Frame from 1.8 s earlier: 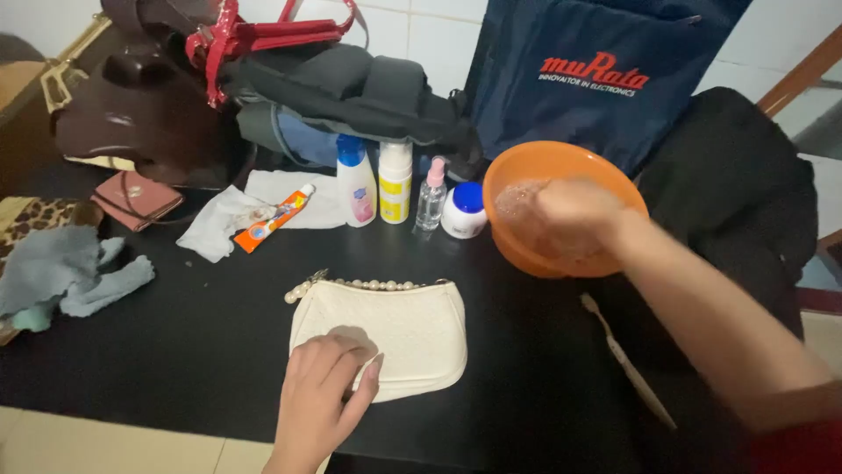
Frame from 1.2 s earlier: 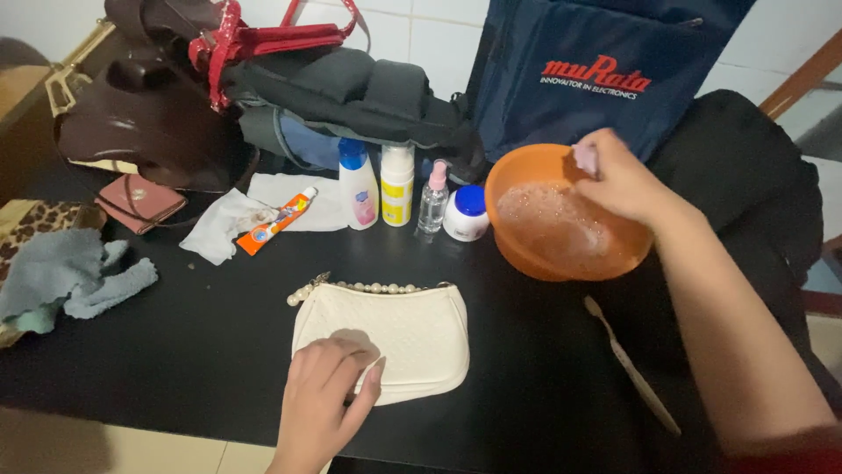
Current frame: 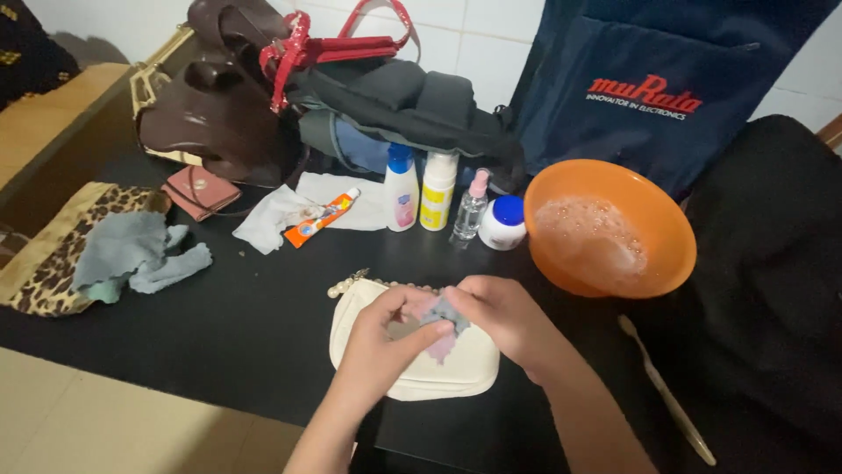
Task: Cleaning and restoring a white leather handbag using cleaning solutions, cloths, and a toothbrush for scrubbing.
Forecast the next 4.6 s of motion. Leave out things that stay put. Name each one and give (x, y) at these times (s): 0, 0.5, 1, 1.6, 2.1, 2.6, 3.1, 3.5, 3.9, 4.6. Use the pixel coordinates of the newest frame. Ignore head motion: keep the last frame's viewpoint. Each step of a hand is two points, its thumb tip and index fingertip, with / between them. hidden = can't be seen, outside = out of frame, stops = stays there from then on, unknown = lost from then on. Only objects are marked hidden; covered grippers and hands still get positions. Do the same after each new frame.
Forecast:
white leather handbag with pearl handle: (413, 345) (413, 345) (417, 340) (420, 360) (434, 350) (428, 354) (423, 356) (426, 356) (429, 350) (407, 338)
pink and gray cleaning cloth: (443, 323) (447, 287) (463, 321) (468, 308) (407, 361) (461, 314) (475, 338) (482, 313) (456, 401) (488, 309)
left hand: (450, 324)/(441, 305) (382, 299)/(391, 288) (394, 331)/(359, 273) (402, 407)/(353, 328) (385, 411)/(351, 336) (404, 413)/(348, 334) (403, 411)/(348, 336) (406, 411)/(350, 340) (406, 414)/(337, 323) (419, 385)/(438, 348)
right hand: (448, 288)/(479, 319) (480, 270)/(491, 265) (462, 373)/(460, 376) (452, 356)/(460, 308) (411, 424)/(384, 389) (439, 355)/(424, 314) (481, 385)/(451, 366) (467, 354)/(450, 322) (514, 365)/(500, 356) (503, 339)/(479, 305)

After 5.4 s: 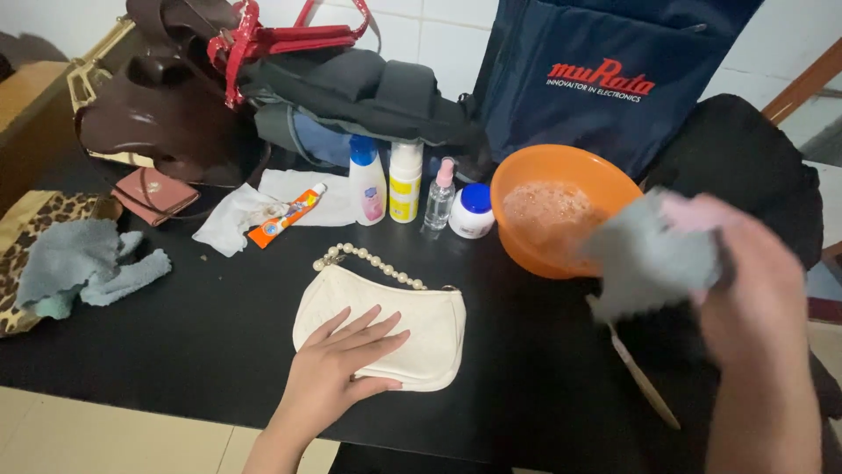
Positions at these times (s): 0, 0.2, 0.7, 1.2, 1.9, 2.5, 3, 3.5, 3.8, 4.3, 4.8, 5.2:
white leather handbag with pearl handle: (382, 329) (381, 329) (380, 330) (380, 330) (380, 330) (388, 334) (398, 339) (395, 343) (398, 344) (386, 332) (399, 337) (394, 350)
pink and gray cleaning cloth: (654, 253) (675, 209) (674, 225) (664, 224) (647, 229) stops
small crumpled white tissue: (274, 212) (274, 212) (274, 212) (274, 212) (274, 212) (270, 206) (293, 237) (375, 334) (378, 335) (385, 349) (451, 374) (387, 414)
left hand: (401, 380)/(408, 332) (402, 379)/(409, 331) (401, 381)/(406, 334) (401, 380)/(406, 332) (405, 383)/(410, 333) (265, 224)/(262, 194) (309, 251)/(282, 257) (373, 358)/(326, 308) (386, 392)/(319, 308) (381, 394)/(354, 296) (413, 386)/(368, 277) (397, 302)/(393, 270)
right hand: (690, 261)/(670, 215) (757, 199)/(744, 217) (709, 198)/(690, 213) (685, 222)/(685, 241) (693, 195)/(685, 184) (361, 394)/(350, 335) (396, 393)/(380, 355) (379, 352)/(370, 337) (368, 345)/(371, 341) (395, 359)/(378, 340) (456, 375)/(440, 368) (391, 428)/(376, 410)

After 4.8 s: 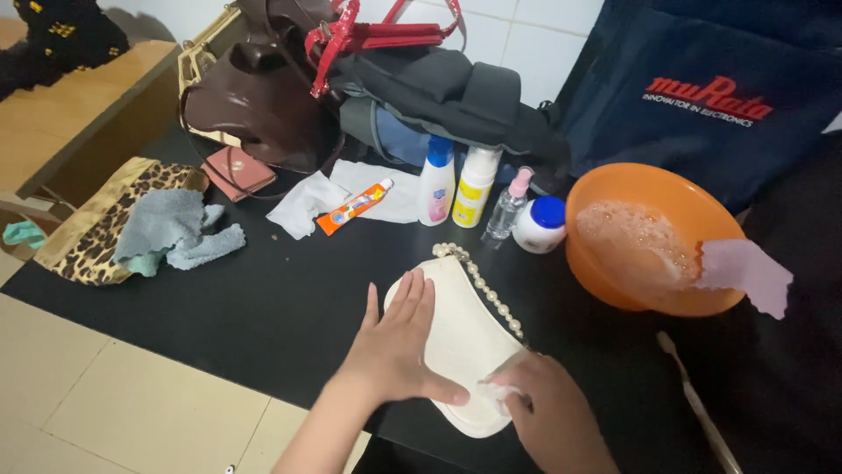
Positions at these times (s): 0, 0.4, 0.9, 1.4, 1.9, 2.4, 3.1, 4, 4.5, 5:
white leather handbag with pearl handle: (455, 346) (447, 358) (448, 362) (447, 363) (446, 363) (442, 367) stops
small crumpled white tissue: (504, 394) (436, 423) (465, 299) (471, 330) (469, 298) (465, 358) (461, 328) (460, 325) (445, 327) (419, 310)
left hand: (467, 400)/(431, 281) (458, 311)/(455, 277) (459, 343)/(448, 300) (479, 383)/(449, 304) (465, 416)/(455, 321) (466, 383)/(451, 366) (475, 409)/(399, 304) stops
right hand: (508, 396)/(492, 385) (438, 438)/(424, 416) (482, 297)/(477, 296) (490, 335)/(482, 339) (478, 301)/(476, 290) (476, 365)/(472, 363) (469, 332)/(464, 325) (458, 334)/(465, 332) (445, 330)/(450, 335) (422, 310)/(417, 314)

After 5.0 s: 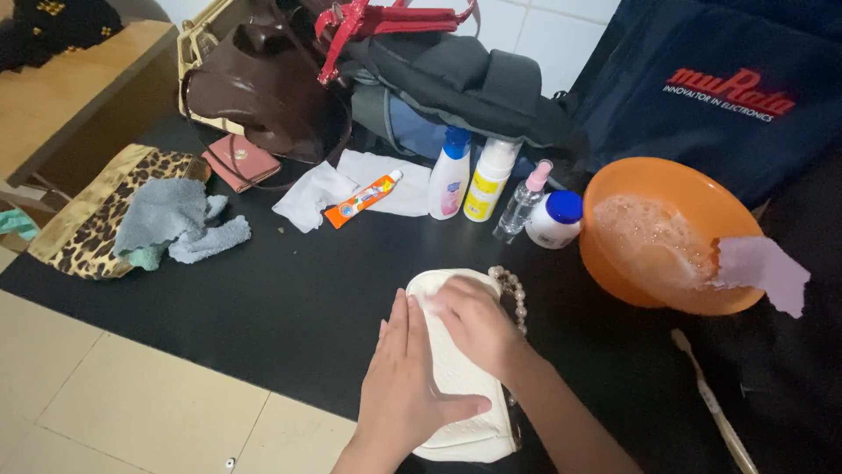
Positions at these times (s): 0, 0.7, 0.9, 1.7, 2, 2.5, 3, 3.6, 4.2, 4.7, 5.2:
small crumpled white tissue: (435, 305) (465, 312) (435, 282) (444, 282) (439, 324) (440, 356) (445, 352) (458, 307) (475, 388) (476, 420) (455, 384)
left hand: (488, 406)/(412, 301) (473, 388)/(409, 295) (455, 400)/(402, 293) (463, 396)/(409, 293) (458, 394)/(405, 296) (457, 393)/(405, 297) (458, 394)/(405, 299) (460, 395)/(400, 299) (456, 381)/(401, 300) (455, 371)/(402, 301) (440, 358)/(401, 304)
right hand: (437, 305)/(431, 309) (482, 307)/(462, 314) (448, 288)/(430, 278) (454, 286)/(439, 284) (448, 325)/(432, 330) (450, 354)/(438, 364) (457, 350)/(440, 359) (469, 313)/(453, 308) (494, 380)/(480, 397) (492, 411)/(474, 432) (474, 388)/(456, 394)

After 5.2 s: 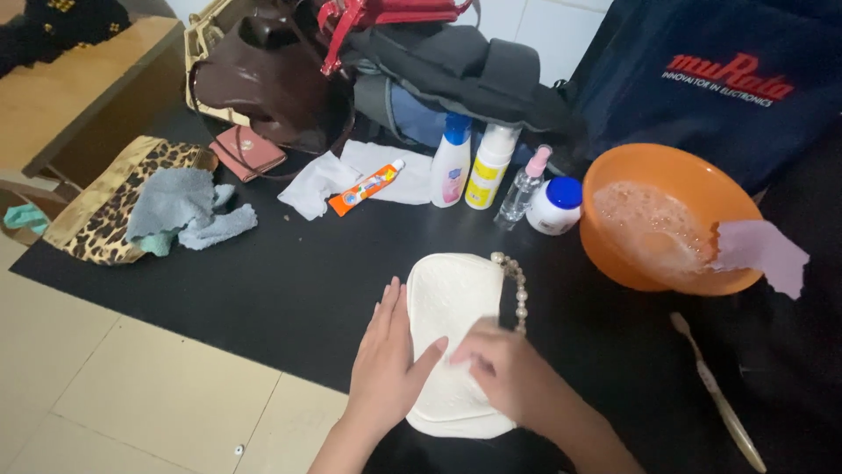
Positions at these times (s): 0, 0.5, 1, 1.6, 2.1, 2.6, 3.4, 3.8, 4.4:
small crumpled white tissue: (457, 362) (442, 352) (431, 354) (429, 365) (425, 359) (433, 340) (428, 301) (431, 408) (415, 396)
left hand: (443, 337)/(404, 286) (416, 325)/(403, 285) (413, 322)/(405, 286) (408, 321)/(405, 288) (405, 322)/(406, 289) (408, 319)/(413, 288) (459, 440)/(405, 310) (451, 440)/(406, 312) (444, 415)/(416, 324)
right hand: (475, 366)/(458, 371) (448, 352)/(442, 357) (444, 357)/(434, 361) (440, 372)/(436, 378) (437, 363)/(428, 371) (445, 345)/(431, 341) (428, 302)/(425, 303) (446, 405)/(428, 421) (418, 400)/(415, 411)

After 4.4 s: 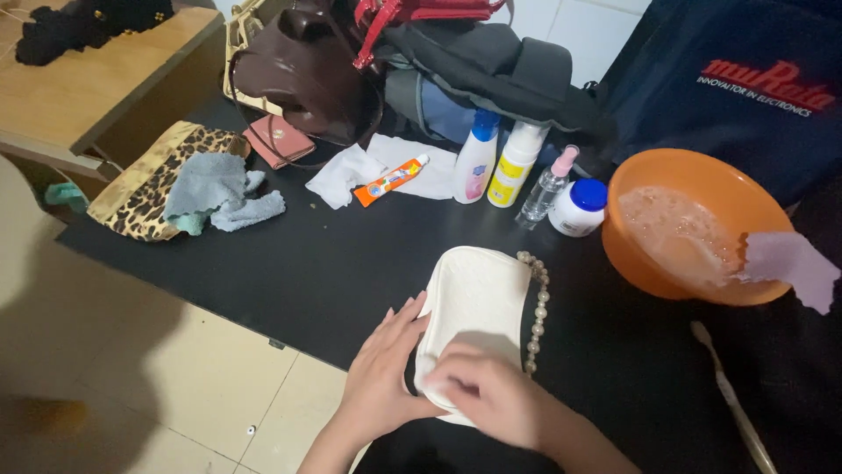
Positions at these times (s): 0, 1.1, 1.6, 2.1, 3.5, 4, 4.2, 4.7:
small crumpled white tissue: (433, 383) (504, 352) (449, 340) (532, 355) (438, 346) (530, 364) (476, 307) (453, 379)
right hand: (435, 387)/(432, 398) (516, 358)/(495, 361) (446, 365)/(455, 375) (547, 357)/(541, 353) (437, 370)/(425, 359) (555, 356)/(539, 356) (499, 308)/(484, 302) (441, 393)/(445, 401)

